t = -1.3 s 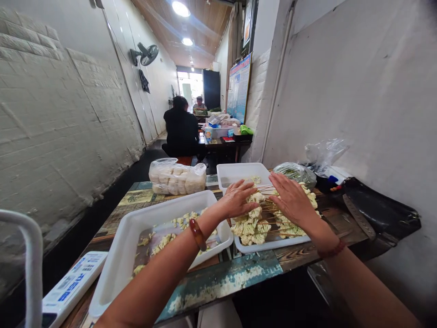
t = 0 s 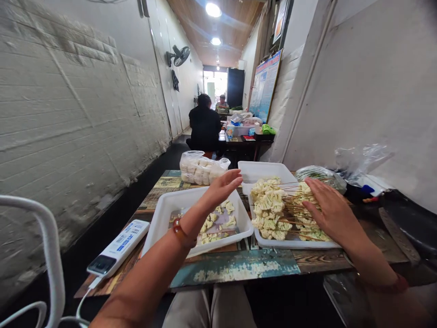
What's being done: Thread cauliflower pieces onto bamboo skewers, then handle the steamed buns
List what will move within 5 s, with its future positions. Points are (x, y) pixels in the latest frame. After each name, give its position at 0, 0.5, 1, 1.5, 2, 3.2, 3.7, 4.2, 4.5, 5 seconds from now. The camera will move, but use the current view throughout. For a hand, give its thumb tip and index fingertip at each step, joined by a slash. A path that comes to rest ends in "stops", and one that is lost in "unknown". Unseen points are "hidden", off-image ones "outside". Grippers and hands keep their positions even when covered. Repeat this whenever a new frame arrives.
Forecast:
thin bamboo skewer: hidden hidden hidden hidden hidden hidden (216, 244) (216, 275) (239, 262) (240, 248)
left hand: (243, 180)/(244, 173) (184, 221)/(187, 212) (173, 219)/(178, 212) (175, 222)/(180, 215) (167, 222)/(174, 215) (166, 222)/(173, 216) (174, 230)/(181, 222) (184, 233)/(183, 239) (210, 206)/(210, 214) (228, 213)/(231, 209)

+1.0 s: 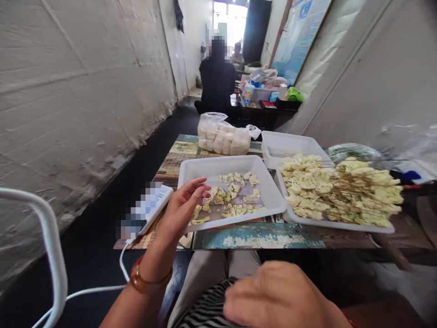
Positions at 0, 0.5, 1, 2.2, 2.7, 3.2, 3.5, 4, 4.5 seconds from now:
thin bamboo skewer: hidden hidden hidden hidden (253, 217) (258, 248) (279, 237) (277, 222) (278, 226)
left hand: (206, 188)/(207, 180) (210, 191)/(211, 183) (200, 190)/(203, 182) (199, 190)/(203, 184) (210, 200)/(213, 191) (224, 205)/(220, 210) (248, 177)/(246, 186) (254, 184)/(258, 181) (254, 186)/(256, 184)
right hand: (252, 290)/(229, 283) (281, 231)/(277, 219) (283, 242)/(280, 230) unknown

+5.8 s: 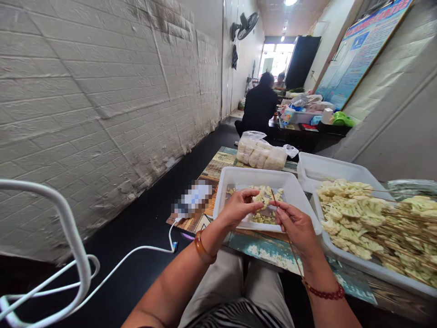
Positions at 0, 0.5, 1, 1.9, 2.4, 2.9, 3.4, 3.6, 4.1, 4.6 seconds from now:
left hand: (266, 205)/(263, 196) (266, 205)/(261, 195) (264, 203)/(263, 189) (258, 193)/(262, 188) (257, 189)/(255, 191) (256, 190)/(254, 192) (257, 192)/(254, 193) stops
right hand: (275, 209)/(269, 202) (274, 212)/(266, 204) (272, 210)/(266, 203) (272, 210)/(265, 203) (270, 216)/(261, 206) stops

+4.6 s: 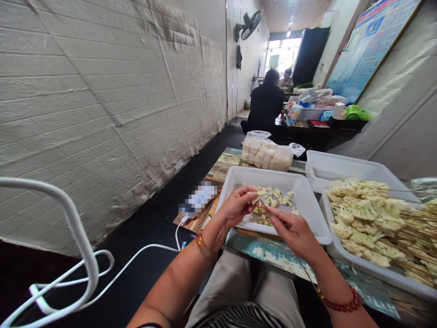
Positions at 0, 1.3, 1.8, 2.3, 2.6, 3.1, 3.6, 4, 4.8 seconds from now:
thin bamboo skewer: (290, 246) (288, 248) (286, 246) (285, 245) (285, 246) (287, 248) (284, 248) (281, 251) (298, 243)
pale cauliflower floret: (258, 197) (258, 200) (257, 197) (256, 196) (256, 198) (260, 200) (256, 198) (258, 197) (282, 194)
right hand: (271, 219)/(262, 206) (270, 217)/(261, 205) (270, 217)/(261, 205) (268, 216)/(261, 204) (269, 216)/(261, 206) (270, 214)/(264, 206) (267, 213)/(264, 206) (265, 212)/(263, 216) (285, 201)/(281, 204)

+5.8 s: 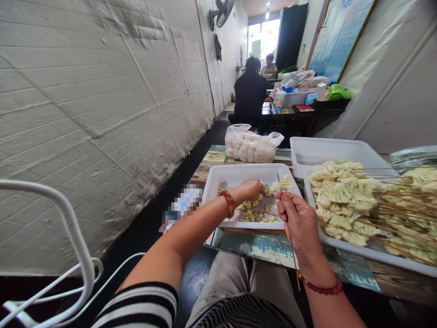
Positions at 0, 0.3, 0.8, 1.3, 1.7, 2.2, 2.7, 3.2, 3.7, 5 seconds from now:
thin bamboo skewer: (289, 232) (288, 232) (282, 234) (275, 234) (273, 233) (267, 236) stops
pale cauliflower floret: (283, 185) (282, 184) (271, 187) (260, 191) (256, 195) (250, 199) stops
pale cauliflower floret: (263, 189) (261, 188) (253, 193) (235, 190) stops
left hand: (257, 197)/(261, 198) (257, 193)/(262, 190) (255, 201)/(257, 190) (239, 191)/(239, 185) (232, 187)/(233, 184) (233, 190)/(234, 187) (236, 195)/(236, 186) stops
right hand: (283, 195)/(276, 197) (282, 196)/(275, 198) (274, 197)/(269, 200) (264, 202)/(259, 205) (259, 205)/(255, 209) (251, 208)/(249, 216) (250, 209)/(248, 214) (251, 210)/(248, 217) stops

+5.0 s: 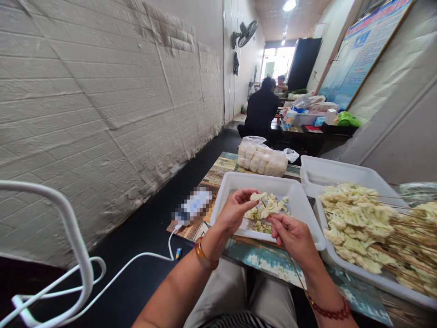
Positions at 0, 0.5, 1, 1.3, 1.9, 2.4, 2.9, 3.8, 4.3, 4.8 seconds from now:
thin bamboo skewer: (285, 250) (286, 249) (285, 248) (285, 249) (283, 250) (282, 251) (282, 251) (279, 244) (279, 243) (302, 246)
pale cauliflower floret: (270, 209) (271, 208) (271, 207) (271, 208) (268, 209) (268, 211) (267, 212) (259, 212) (260, 208) (294, 199)
pale cauliflower floret: (257, 197) (258, 198) (259, 199) (260, 200) (258, 200) (257, 201) (257, 203) (253, 201) (255, 200) (289, 194)
left hand: (260, 202)/(258, 193) (260, 203)/(258, 195) (263, 205)/(260, 196) (263, 206)/(261, 197) (260, 200)/(261, 203) (261, 203)/(258, 205) (263, 206)/(259, 209) (261, 200)/(256, 208) (262, 199)/(259, 205) (268, 193)/(269, 195)
right hand: (271, 217)/(267, 227) (270, 217)/(265, 222) (269, 217)/(267, 226) (269, 217)/(267, 226) (268, 219)/(265, 226) (267, 220)/(265, 228) (267, 221)/(266, 230) (265, 219)/(261, 219) (269, 217)/(266, 224) (296, 211)/(291, 211)

